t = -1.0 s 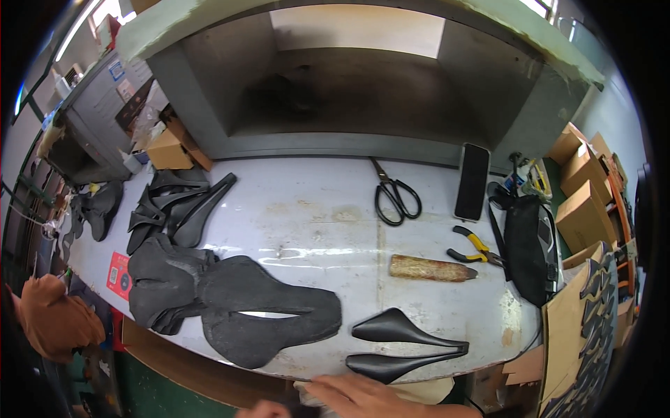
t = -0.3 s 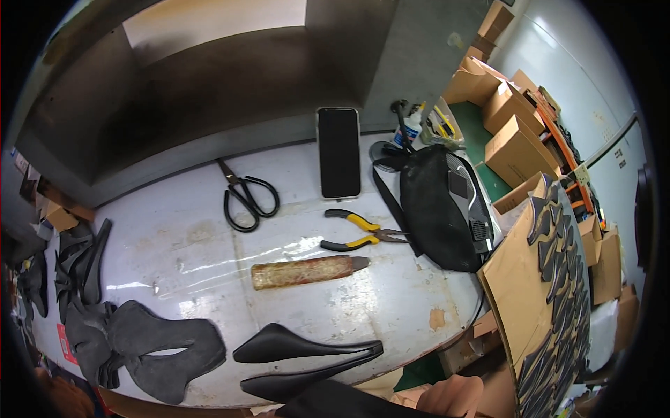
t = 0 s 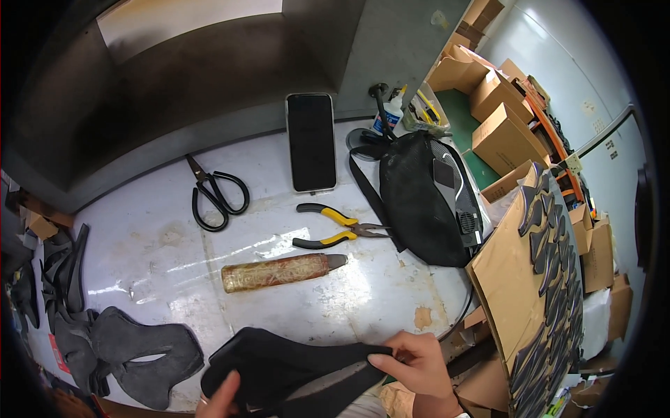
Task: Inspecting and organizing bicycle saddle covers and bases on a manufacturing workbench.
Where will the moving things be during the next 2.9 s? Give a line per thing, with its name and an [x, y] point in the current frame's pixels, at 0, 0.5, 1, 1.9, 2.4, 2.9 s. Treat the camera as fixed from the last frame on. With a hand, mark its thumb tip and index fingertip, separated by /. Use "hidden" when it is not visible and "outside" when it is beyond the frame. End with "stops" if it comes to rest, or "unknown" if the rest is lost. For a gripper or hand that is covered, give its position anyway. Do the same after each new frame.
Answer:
black fabric saddle cover: [291, 376] [286, 369] [282, 366] outside outside outside
glossy black split saddle base: hidden hidden hidden [315, 411] outside [376, 399]
left hand: [264, 415]/[226, 371] [256, 401]/[225, 356] [234, 382]/[186, 346] outside outside outside
right hand: [376, 363]/[387, 361] [364, 355]/[376, 353] [360, 354]/[371, 343] outside/[320, 398] outside [326, 408]/[318, 395]

